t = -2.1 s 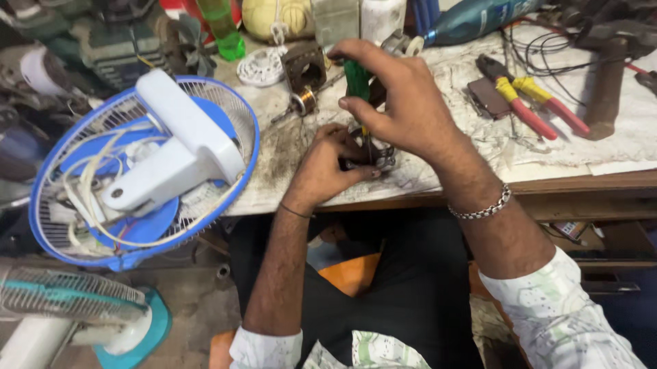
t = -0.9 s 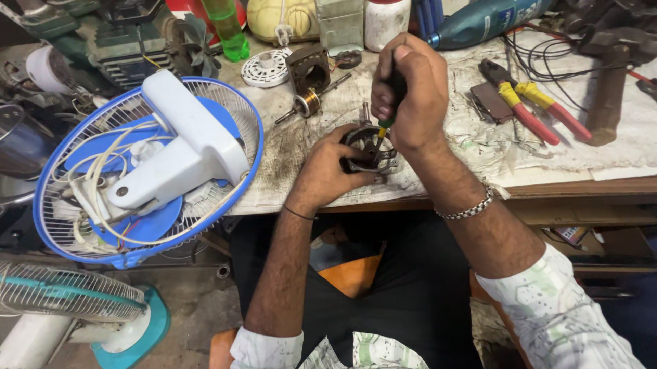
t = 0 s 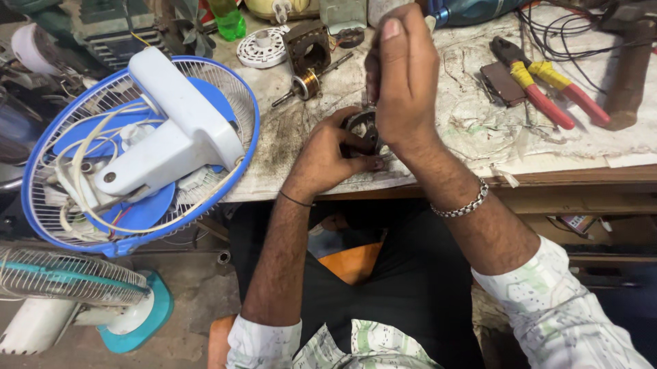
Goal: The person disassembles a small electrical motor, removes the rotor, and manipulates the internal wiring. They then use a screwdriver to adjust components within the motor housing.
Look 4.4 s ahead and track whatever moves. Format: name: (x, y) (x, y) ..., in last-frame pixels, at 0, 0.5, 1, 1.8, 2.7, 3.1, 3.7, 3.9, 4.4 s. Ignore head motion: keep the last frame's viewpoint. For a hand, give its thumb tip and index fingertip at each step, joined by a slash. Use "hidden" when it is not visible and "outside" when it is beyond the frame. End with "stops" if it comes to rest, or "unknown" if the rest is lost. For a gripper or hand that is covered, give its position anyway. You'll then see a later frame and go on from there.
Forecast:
green-handled screwdriver: (376, 103) (375, 100) (437, 105) (401, 121) (375, 98) (373, 85) (376, 76) (382, 84) (384, 77)
left hand: (378, 168)/(368, 148) (378, 167)/(368, 144) (378, 172)/(372, 138) (378, 167)/(371, 143) (379, 163)/(365, 145) (378, 160)/(367, 141) (382, 156)/(370, 134) stops
right hand: (392, 25)/(374, 47) (383, 23)/(370, 56) (520, 36)/(479, 71) (433, 84)/(405, 96) (392, 43)/(372, 69) (387, 29)/(368, 62) (396, 37)/(380, 76) (392, 56)/(384, 98) (389, 57)/(380, 85)

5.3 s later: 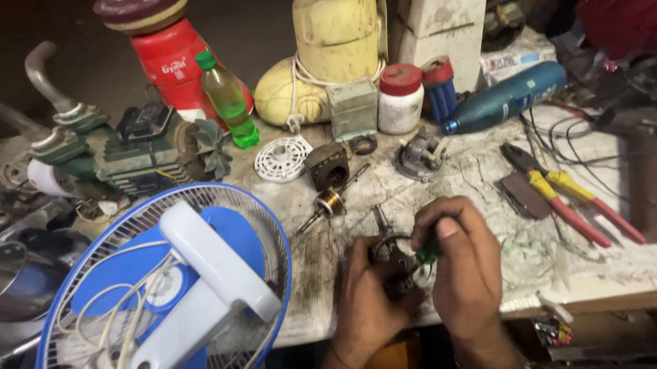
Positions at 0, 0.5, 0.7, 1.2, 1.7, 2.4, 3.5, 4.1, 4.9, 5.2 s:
green-handled screwdriver: (425, 254) (431, 260) (425, 270) (437, 278) (446, 264) (467, 243) (482, 254) (482, 252) (456, 275) (461, 277)
round metal motor housing: (394, 262) (401, 265) (403, 264) (406, 264) (405, 262) (408, 265) (407, 270) stops
left hand: (419, 296)/(405, 273) (427, 299)/(362, 225) (427, 297)/(375, 230) (432, 296)/(369, 240) (433, 296)/(372, 242) (429, 296)/(375, 239) (429, 300)/(383, 252) stops
right hand: (441, 234)/(423, 238) (443, 217)/(422, 226) (443, 225)/(421, 225) (439, 246)/(439, 233) (430, 269)/(437, 224) (441, 243)/(482, 193) (481, 241)/(541, 201) (483, 241)/(544, 208) (447, 277)/(475, 227) (446, 276)/(480, 227)

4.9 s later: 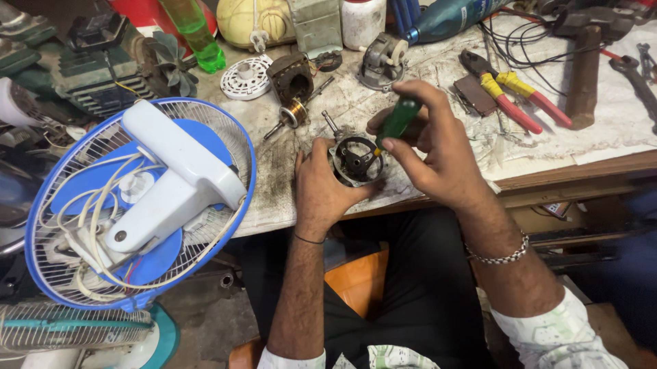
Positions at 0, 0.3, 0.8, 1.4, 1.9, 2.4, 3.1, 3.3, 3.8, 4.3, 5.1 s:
green-handled screwdriver: (387, 136) (390, 134) (383, 131) (384, 127) (396, 121) (411, 101) (412, 100) (409, 101) (364, 107) (354, 101) (349, 113)
left hand: (379, 184)/(337, 148) (378, 184)/(335, 147) (378, 185)/(332, 146) (378, 185)/(332, 142) (379, 182)/(337, 139) (373, 188)/(348, 136) (372, 187)/(348, 137) (373, 188)/(348, 136) (378, 181)/(356, 143) (384, 177)/(362, 156) (382, 177)/(360, 153)
right hand: (382, 142)/(401, 86) (380, 140)/(402, 80) (376, 139)/(387, 77) (375, 131)/(399, 72) (389, 120)/(418, 63) (415, 90)/(455, 36) (415, 89)/(459, 38) (411, 88)/(454, 38) (350, 115)/(353, 57) (338, 113)/(337, 54) (333, 57)/(332, 86)

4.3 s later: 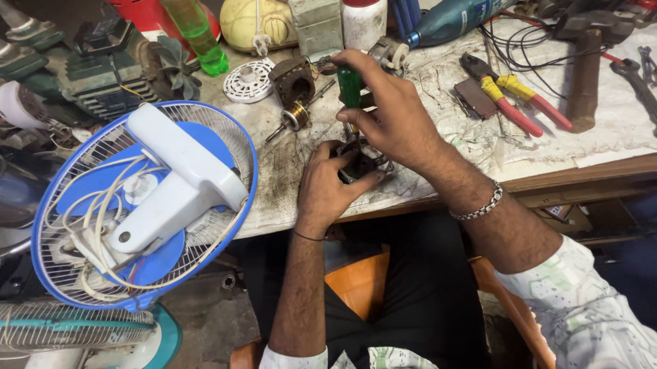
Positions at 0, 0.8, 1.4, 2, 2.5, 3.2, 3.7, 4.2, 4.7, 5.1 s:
green-handled screwdriver: (351, 105) (345, 114) (366, 106) (364, 99) (358, 100) (366, 97) (368, 98) (380, 99) (377, 102) (427, 86)
left hand: (382, 179)/(360, 159) (380, 179)/(358, 155) (381, 180)/(356, 149) (380, 179)/(355, 147) (381, 180)/(358, 150) (385, 180)/(360, 153) (383, 177)/(360, 151) (358, 156)/(357, 144) (356, 156)/(360, 145) (360, 157)/(357, 150)
right hand: (335, 116)/(334, 58) (330, 62)/(329, 90) (347, 60)/(342, 68) (346, 100)/(341, 45) (339, 112)/(337, 44) (356, 108)/(349, 45) (351, 110)/(352, 43) (347, 106)/(351, 40) (352, 106)/(349, 45) (417, 83)/(468, 54)

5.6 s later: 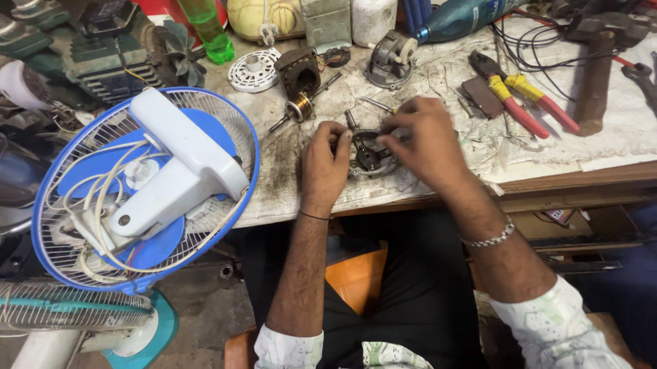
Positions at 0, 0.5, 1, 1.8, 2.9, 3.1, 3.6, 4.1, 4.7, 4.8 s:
round metal motor housing: (371, 153) (363, 154) (365, 154) (371, 152) (361, 154) (362, 153) (370, 151) (369, 153) (359, 149) (356, 146)
black oval retainer plate: (366, 156) (366, 156) (366, 156) (366, 156) (361, 148) (363, 145) (409, 114) (430, 120) (402, 134) (397, 137)
left hand: (350, 136)/(345, 133) (351, 142)/(344, 134) (349, 141)/(346, 134) (348, 140)/(345, 134) (347, 137)/(345, 134) (347, 136)/(346, 133) (348, 142)/(347, 134) (346, 143)/(344, 132) (333, 140)/(329, 127) (329, 139)/(324, 126)
right hand: (384, 142)/(389, 129) (365, 152)/(369, 140) (366, 151)/(368, 138) (383, 125)/(386, 115) (363, 161)/(374, 151) (360, 157)/(371, 145) (391, 123)/(401, 107) (414, 135)/(420, 109) (397, 143)/(396, 130) (390, 151)/(387, 132)

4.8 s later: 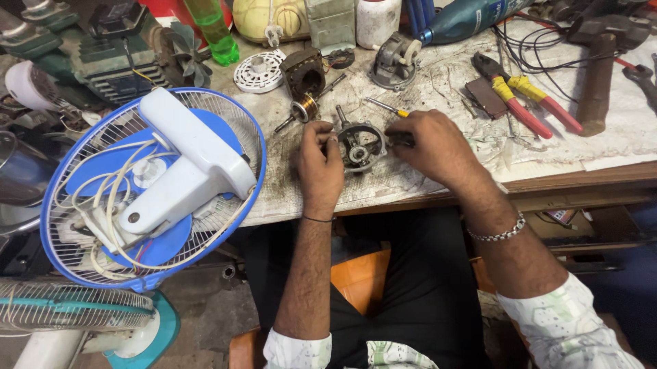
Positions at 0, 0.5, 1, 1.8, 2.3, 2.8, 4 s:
round metal motor housing: (359, 147) (347, 142) (350, 150) (347, 151) (354, 143) stops
black oval retainer plate: (400, 137) (407, 144) (415, 151) hidden hidden hidden (419, 148)
thin brown metal spring plate: hidden (385, 147) (400, 147) (382, 151) (399, 136) (404, 132) (427, 111)
small round metal bushing: hidden hidden (379, 156) (379, 156) hidden hidden (402, 134)
left hand: (333, 139)/(328, 127) (316, 139)/(309, 127) (325, 141)/(317, 128) (329, 130)/(320, 132) (367, 139)/(355, 124) (397, 143)/(395, 120) (393, 148)/(393, 127)
right hand: (393, 151)/(391, 133) (374, 167)/(377, 136) (402, 162)/(403, 137) (379, 164)/(377, 142) (403, 138)/(395, 131) (407, 138)/(400, 126) (429, 118)/(434, 112)

